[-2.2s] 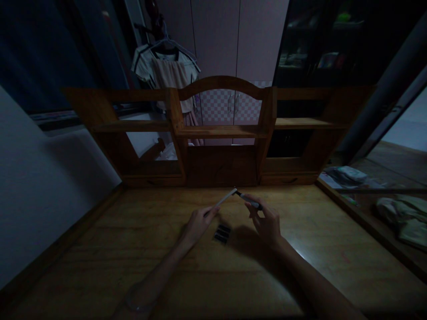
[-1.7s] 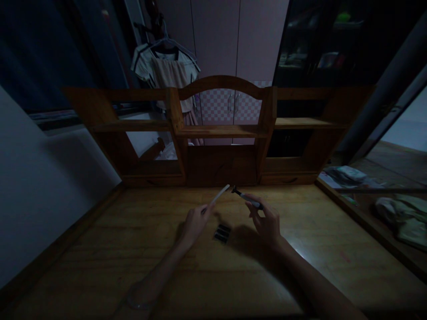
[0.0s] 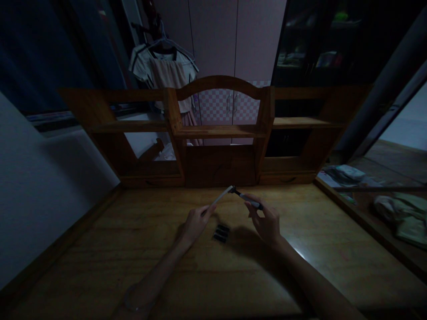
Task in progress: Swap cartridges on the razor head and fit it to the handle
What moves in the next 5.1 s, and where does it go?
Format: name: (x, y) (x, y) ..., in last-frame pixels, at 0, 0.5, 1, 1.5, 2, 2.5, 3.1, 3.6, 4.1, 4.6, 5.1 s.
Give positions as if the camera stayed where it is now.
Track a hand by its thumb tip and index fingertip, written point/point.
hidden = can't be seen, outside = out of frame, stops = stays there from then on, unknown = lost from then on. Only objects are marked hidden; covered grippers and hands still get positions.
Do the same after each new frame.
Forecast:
right hand: (249, 205)/(247, 197) (248, 205)/(247, 196) (248, 206)/(246, 197) (249, 204)/(248, 197) (249, 205)/(247, 196) (248, 205)/(246, 197) (250, 203)/(248, 194) (250, 201)/(250, 198) (248, 203)/(245, 195) (246, 205)/(242, 197) (242, 209)/(237, 198)

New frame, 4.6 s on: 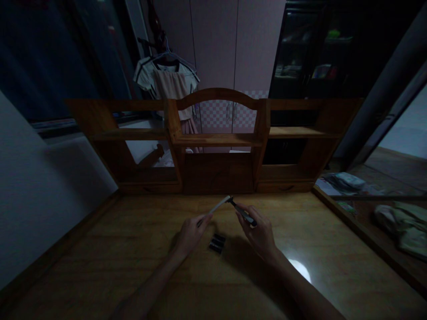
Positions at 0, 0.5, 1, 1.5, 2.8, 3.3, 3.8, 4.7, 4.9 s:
white toothbrush: (210, 212) (209, 212) (209, 210) (211, 212) hidden (197, 229) stops
black and silver razor handle: (242, 212) (239, 214) (242, 210) (244, 212) (253, 207) (250, 212) (248, 210) stops
right hand: (242, 216)/(238, 206) (238, 219)/(233, 208) (242, 216)/(238, 205) (242, 216)/(238, 206) (259, 206)/(256, 208) (252, 207)/(252, 212) (257, 205)/(254, 207) stops

